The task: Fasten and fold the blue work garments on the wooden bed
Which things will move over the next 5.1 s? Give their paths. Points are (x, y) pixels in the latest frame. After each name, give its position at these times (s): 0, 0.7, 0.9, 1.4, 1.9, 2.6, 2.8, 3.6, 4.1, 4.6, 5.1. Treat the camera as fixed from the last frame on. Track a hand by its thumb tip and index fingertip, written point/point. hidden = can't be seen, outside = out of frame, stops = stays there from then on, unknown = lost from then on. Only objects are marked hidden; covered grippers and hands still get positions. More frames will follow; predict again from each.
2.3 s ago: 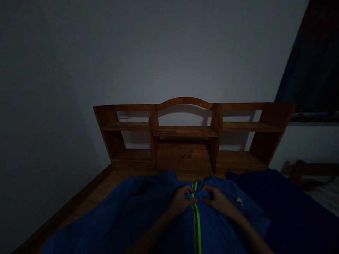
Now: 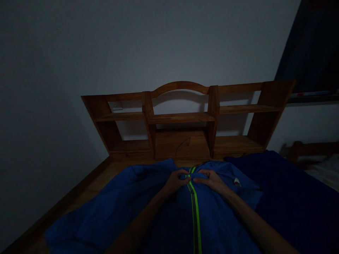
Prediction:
blue work jacket with neon stripe: (176, 209) (177, 211) (177, 211) (178, 209) (182, 205) (179, 208) stops
left hand: (191, 179)/(191, 177) (191, 178)/(192, 175) (191, 178)/(192, 174) (186, 174)/(181, 166) (190, 175)/(187, 173) (191, 179)/(191, 175) (192, 180)/(190, 175) (191, 182)/(191, 178) (189, 180)/(189, 175) (193, 183)/(190, 176) (192, 181)/(190, 176)
right hand: (196, 180)/(195, 178) (197, 177)/(193, 173) (197, 176)/(193, 173) (203, 170)/(202, 168) (220, 160)/(220, 161) (194, 179)/(193, 175) stops

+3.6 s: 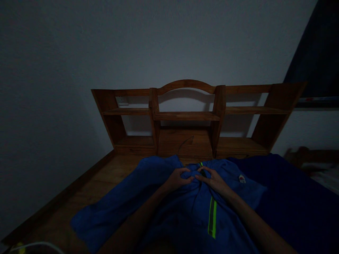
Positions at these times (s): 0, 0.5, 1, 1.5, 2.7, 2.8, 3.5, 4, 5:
blue work jacket with neon stripe: (180, 203) (180, 203) (180, 203) (181, 203) (181, 203) (181, 203) (184, 201) stops
left hand: (194, 178)/(193, 174) (192, 176)/(192, 172) (196, 179)/(193, 172) (195, 177)/(192, 172) (194, 173)/(195, 172) (195, 174)/(195, 171) (193, 172)/(189, 166) (188, 171)/(188, 171) (196, 180)/(195, 176)
right hand: (198, 176)/(198, 174) (198, 178)/(197, 175) (200, 175)/(198, 172) (199, 176)/(198, 173) (200, 176)/(198, 172) (200, 175)/(198, 171) (212, 165)/(209, 163) (217, 165)/(214, 164) (198, 176)/(197, 175)

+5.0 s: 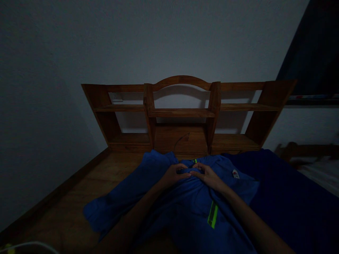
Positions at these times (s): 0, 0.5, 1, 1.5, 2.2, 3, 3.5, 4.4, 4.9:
left hand: (190, 175)/(190, 172) (189, 175)/(189, 176) (189, 175)/(189, 174) (188, 174)/(188, 173) (183, 167)/(188, 170) (184, 167)/(186, 160) (187, 172)/(186, 169) (189, 169)/(190, 168) (190, 170)/(190, 169)
right hand: (193, 171)/(192, 171) (193, 173)/(191, 172) (193, 173)/(192, 172) (193, 175)/(192, 173) (192, 174)/(191, 170) (202, 164)/(203, 163) (209, 164)/(207, 151) (194, 172)/(190, 164) (194, 171)/(195, 171)

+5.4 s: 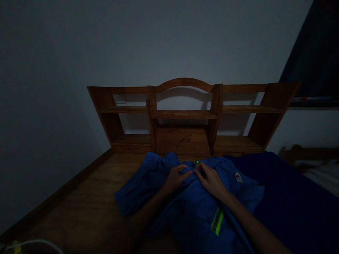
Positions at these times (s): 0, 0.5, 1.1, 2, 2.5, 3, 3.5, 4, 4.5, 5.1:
right hand: (197, 171)/(197, 171) (196, 172)/(194, 171) (196, 172)/(193, 171) (196, 173)/(194, 171) (196, 173)/(194, 171) (196, 173)/(193, 167) (205, 166)/(204, 163) (207, 167)/(204, 162) (193, 176)/(190, 169) (198, 173)/(196, 170)

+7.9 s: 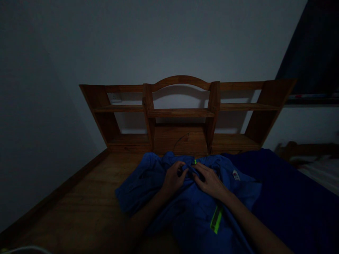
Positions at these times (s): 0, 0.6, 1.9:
left hand: (187, 170)/(187, 166) (187, 170)/(189, 165) (170, 166)/(175, 164)
right hand: (195, 175)/(189, 169) (196, 174)/(189, 168) (210, 197)/(203, 172)

